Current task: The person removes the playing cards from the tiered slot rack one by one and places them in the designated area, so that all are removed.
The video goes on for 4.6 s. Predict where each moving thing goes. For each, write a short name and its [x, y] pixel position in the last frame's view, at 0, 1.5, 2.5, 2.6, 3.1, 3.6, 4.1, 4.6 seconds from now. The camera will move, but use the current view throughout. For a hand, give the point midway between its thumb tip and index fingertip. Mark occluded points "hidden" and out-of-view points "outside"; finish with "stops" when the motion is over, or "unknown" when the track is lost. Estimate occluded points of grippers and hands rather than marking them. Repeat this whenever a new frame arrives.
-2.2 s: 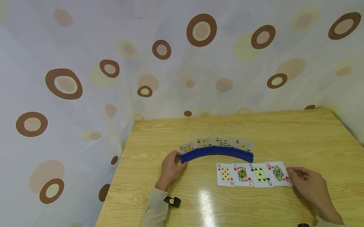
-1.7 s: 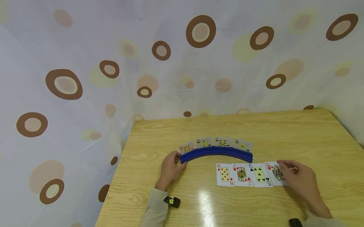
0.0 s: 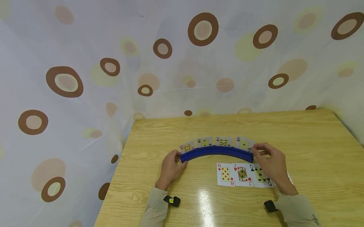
ace of clubs playing card: [245, 145] [231, 190] [228, 199] stops
right hand: [254, 147] [240, 186] [237, 193] [238, 191] [241, 184] [233, 164] [231, 148] [235, 140]

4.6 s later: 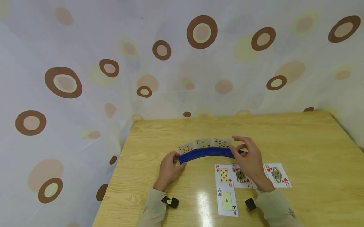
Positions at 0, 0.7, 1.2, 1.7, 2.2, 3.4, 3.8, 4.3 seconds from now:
seven of clubs playing card: [222, 144] [222, 144] [224, 142] [231, 145] [237, 150] [241, 175] [242, 177] [246, 183]
right hand: [234, 142] [231, 140] [233, 139] [240, 139] [244, 143] [249, 164] [248, 166] [252, 172]

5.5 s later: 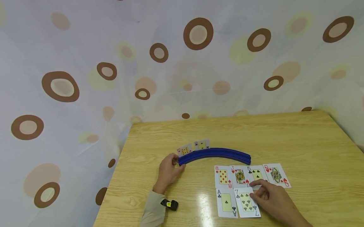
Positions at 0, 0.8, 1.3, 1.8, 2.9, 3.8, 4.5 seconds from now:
right hand: [251, 188] [246, 176] [231, 159] [222, 147] [212, 148] stops

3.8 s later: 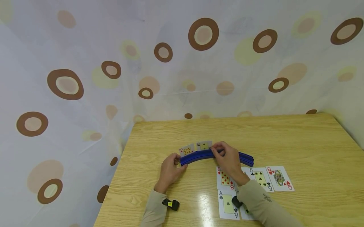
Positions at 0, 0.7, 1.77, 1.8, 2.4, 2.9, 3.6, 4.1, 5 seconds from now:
two of spades playing card: [205, 146] [203, 148] [227, 152] [229, 153] [248, 167] [260, 181] [270, 197] [271, 203] [270, 205]
right hand: [215, 147] [214, 147] [238, 154] [240, 155] [259, 167] [271, 180] [280, 194] [281, 199] [281, 194]

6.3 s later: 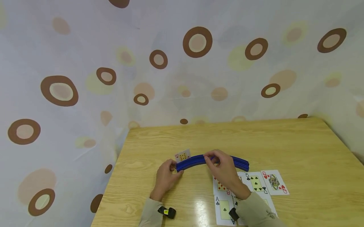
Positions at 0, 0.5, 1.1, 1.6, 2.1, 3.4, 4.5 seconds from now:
ten of diamonds playing card: [183, 156] [183, 156] [183, 156] [183, 157] [183, 156] [189, 152] [216, 160]
right hand: [208, 156] [202, 152] [197, 153] [195, 155] [193, 155] [199, 152] [228, 158]

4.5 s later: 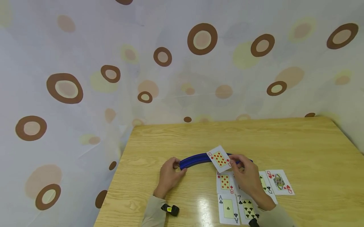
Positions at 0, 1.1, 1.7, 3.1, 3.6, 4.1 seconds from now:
ten of diamonds playing card: [220, 159] [249, 175] [265, 186] [291, 206] stops
right hand: [232, 157] [262, 174] [278, 185] [306, 209] unknown

